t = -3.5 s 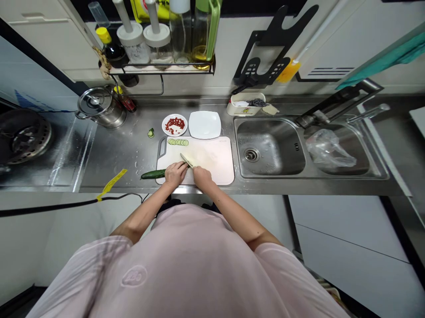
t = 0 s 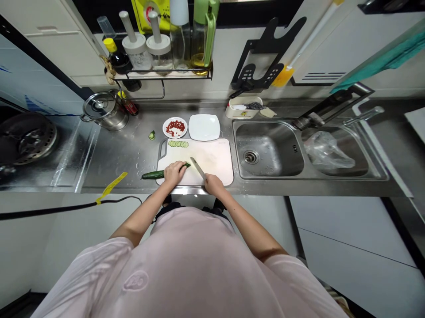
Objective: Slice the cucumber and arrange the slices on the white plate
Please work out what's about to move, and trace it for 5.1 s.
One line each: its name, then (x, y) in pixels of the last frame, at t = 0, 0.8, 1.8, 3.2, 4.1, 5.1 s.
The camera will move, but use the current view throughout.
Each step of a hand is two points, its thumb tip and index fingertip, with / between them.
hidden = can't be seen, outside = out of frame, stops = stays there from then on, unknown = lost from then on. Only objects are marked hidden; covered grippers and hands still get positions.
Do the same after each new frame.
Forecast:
long green cucumber: (162, 174) (160, 173) (156, 168) (156, 168) (157, 166) (149, 167)
kitchen knife with black handle: (201, 171) (204, 168) (207, 173) (210, 170) (212, 164) (212, 166)
round cucumber slice: hidden hidden (194, 164) (188, 143) stops
left hand: (185, 167)/(186, 163) (182, 165)/(181, 158) (198, 165)/(197, 162) (187, 143)/(188, 142) (171, 157)/(167, 153) (163, 164)/(158, 159)
right hand: (207, 181)/(205, 181) (212, 177)/(209, 175) (210, 174)/(207, 168) (215, 175)/(213, 168) stops

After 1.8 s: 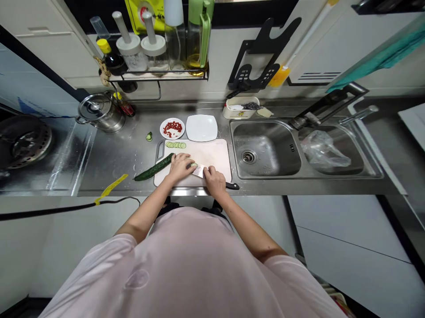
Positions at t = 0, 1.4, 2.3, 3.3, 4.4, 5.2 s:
long green cucumber: (155, 170) (155, 170) (154, 168) (146, 169) (139, 169) (141, 167)
kitchen knife with black handle: (205, 174) (207, 171) (210, 165) stops
round cucumber slice: (192, 165) (185, 144) stops
left hand: (196, 167)/(195, 163) (184, 144)/(185, 144) (168, 159)/(165, 155) (161, 165)/(155, 161) (152, 160)/(143, 154) (185, 151)/(185, 146)
right hand: (207, 175)/(205, 169) (212, 176)/(211, 169) (214, 173)/(213, 168) (214, 174)/(213, 170) stops

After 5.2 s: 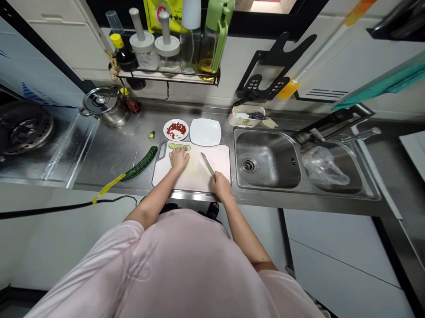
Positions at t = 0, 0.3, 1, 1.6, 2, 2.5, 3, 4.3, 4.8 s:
kitchen knife with black handle: (211, 170) (211, 171) (211, 170) (203, 174) (194, 178) stops
round cucumber slice: (189, 148) (189, 148) (186, 157) (183, 165) stops
right hand: (214, 176)/(214, 177) (214, 176)/(214, 177) (214, 176)/(214, 177) (206, 181)/(206, 182) (200, 186)/(198, 186) stops

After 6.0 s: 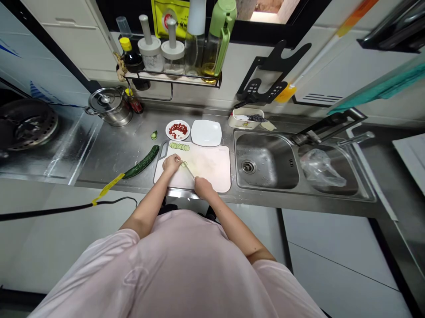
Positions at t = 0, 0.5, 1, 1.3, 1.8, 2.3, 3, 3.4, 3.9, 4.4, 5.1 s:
kitchen knife with black handle: (193, 176) (193, 175) (195, 179) (200, 178) (215, 172) (214, 171) (214, 171) (214, 171) (214, 171) (214, 170) (207, 173)
round cucumber slice: (184, 164) (184, 164) (184, 164) (184, 164) (185, 164) (174, 153) stops
round cucumber slice: hidden hidden hidden hidden (187, 147) (187, 147) (187, 147) (187, 147) (187, 147) (186, 148) (186, 163)
left hand: (182, 161)/(180, 160) (182, 162)/(180, 160) (181, 161)/(180, 161) (182, 162)/(182, 160) (184, 164)/(184, 162) (173, 154)/(173, 152) (169, 151)/(170, 150) (179, 149)/(179, 146) (187, 148)/(188, 145) (186, 148)/(187, 146) (184, 160)/(186, 157)
right hand: (198, 185)/(196, 184) (198, 185)/(195, 183) (201, 191)/(199, 188) (205, 186)/(204, 186) (218, 179)/(217, 177) (217, 179)/(217, 176) (217, 179)/(217, 176) (216, 179)/(216, 176) (216, 179)/(216, 176) (216, 179)/(215, 176) (211, 181)/(209, 178)

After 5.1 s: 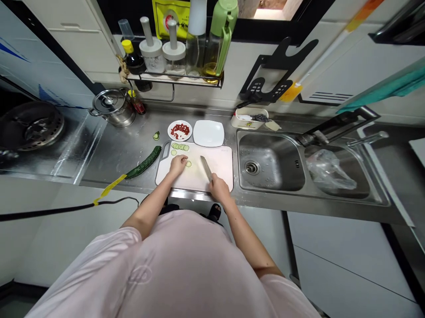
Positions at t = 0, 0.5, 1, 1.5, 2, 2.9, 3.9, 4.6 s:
kitchen knife with black handle: (209, 174) (200, 178) (199, 177) (197, 174) (196, 174) (197, 173) (197, 173) (199, 176)
right hand: (213, 182)/(211, 179) (207, 187)/(203, 184) (206, 186)/(203, 183) (204, 183)/(201, 180) (204, 183)/(200, 179) (203, 182)/(200, 178) (203, 183)/(200, 178) (206, 187)/(202, 182)

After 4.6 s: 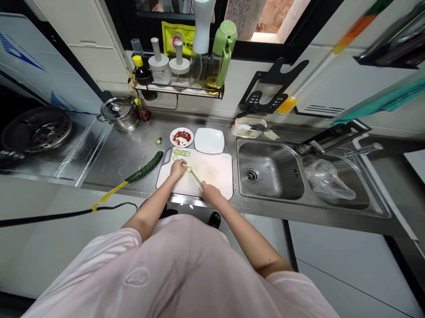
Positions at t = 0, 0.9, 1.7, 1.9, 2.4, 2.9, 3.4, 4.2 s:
kitchen knife with black handle: (199, 182) (201, 185) (218, 181) (218, 181) (219, 183) (218, 181) (217, 181) (208, 181)
round cucumber slice: (189, 169) (189, 169) (189, 169) (186, 166) (173, 158) hidden hidden hidden
round cucumber slice: (188, 154) (188, 154) (188, 154) (188, 154) (188, 154) (188, 154) (188, 154) (189, 163)
left hand: (186, 167)/(186, 164) (187, 168)/(188, 165) (188, 169)/(188, 168) (185, 167)/(184, 166) (172, 160)/(173, 158) (177, 158)/(178, 155) (187, 155)/(188, 152) (187, 164)/(187, 163)
right hand: (206, 193)/(202, 188) (207, 196)/(204, 191) (215, 185)/(217, 181) (215, 187)/(217, 179) (217, 189)/(226, 177) (219, 189)/(221, 191) (219, 190)/(221, 184) (211, 192)/(213, 185)

